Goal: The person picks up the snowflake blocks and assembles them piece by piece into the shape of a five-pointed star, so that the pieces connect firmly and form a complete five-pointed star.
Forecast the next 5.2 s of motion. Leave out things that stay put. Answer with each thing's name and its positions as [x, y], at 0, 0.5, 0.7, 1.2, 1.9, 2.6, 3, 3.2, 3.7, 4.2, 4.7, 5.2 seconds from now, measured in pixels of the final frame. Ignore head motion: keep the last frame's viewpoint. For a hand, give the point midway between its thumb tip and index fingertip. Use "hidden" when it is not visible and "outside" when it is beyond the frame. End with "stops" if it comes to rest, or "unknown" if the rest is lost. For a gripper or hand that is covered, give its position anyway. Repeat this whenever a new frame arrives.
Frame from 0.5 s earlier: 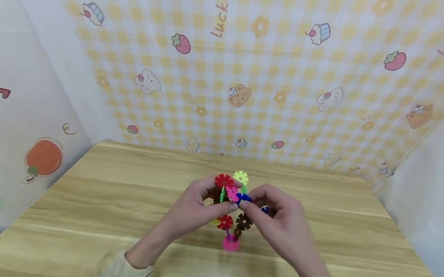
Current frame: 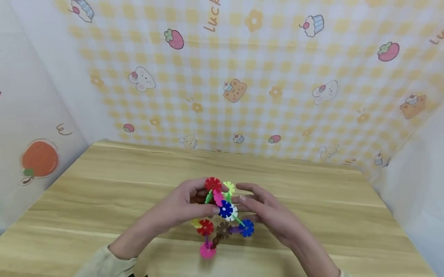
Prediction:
multicolored snowflake block star assembly: [221, 216] [219, 227] [223, 220] [225, 222] [228, 220] [225, 223] [225, 221] [223, 224] [226, 226] [220, 229] [224, 224] [226, 224]
blue snowflake block: [225, 209] [228, 217] [227, 212] [226, 214] [228, 207] [226, 210] [226, 210] [226, 213] [234, 210] [230, 213] [234, 210] [235, 211]
left hand: [220, 203] [222, 214] [221, 211] [220, 213] [224, 206] [222, 213] [222, 214] [221, 216] [210, 210] [189, 213] [197, 205] [201, 206]
right hand: [237, 191] [228, 211] [239, 209] [239, 207] [243, 204] [241, 210] [242, 214] [241, 216] [250, 212] [247, 219] [250, 216] [252, 217]

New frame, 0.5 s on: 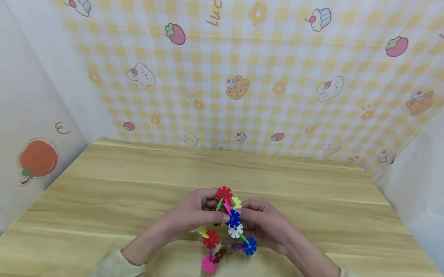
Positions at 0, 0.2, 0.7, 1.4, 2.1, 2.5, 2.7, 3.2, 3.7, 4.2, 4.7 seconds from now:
multicolored snowflake block star assembly: [223, 229] [227, 221] [229, 223] [233, 221] [230, 224] [229, 222] [227, 225] [231, 228] [225, 230] [227, 224] [229, 225]
blue snowflake block: [233, 219] [232, 212] [230, 215] [233, 208] [230, 211] [231, 211] [230, 214] [239, 210] [234, 214] [237, 210] [238, 211]
left hand: [226, 215] [225, 211] [224, 214] [228, 207] [226, 214] [227, 214] [226, 217] [214, 211] [192, 214] [200, 205] [204, 206]
right hand: [233, 212] [243, 210] [243, 207] [247, 204] [246, 210] [247, 215] [246, 217] [256, 213] [252, 220] [253, 216] [256, 217]

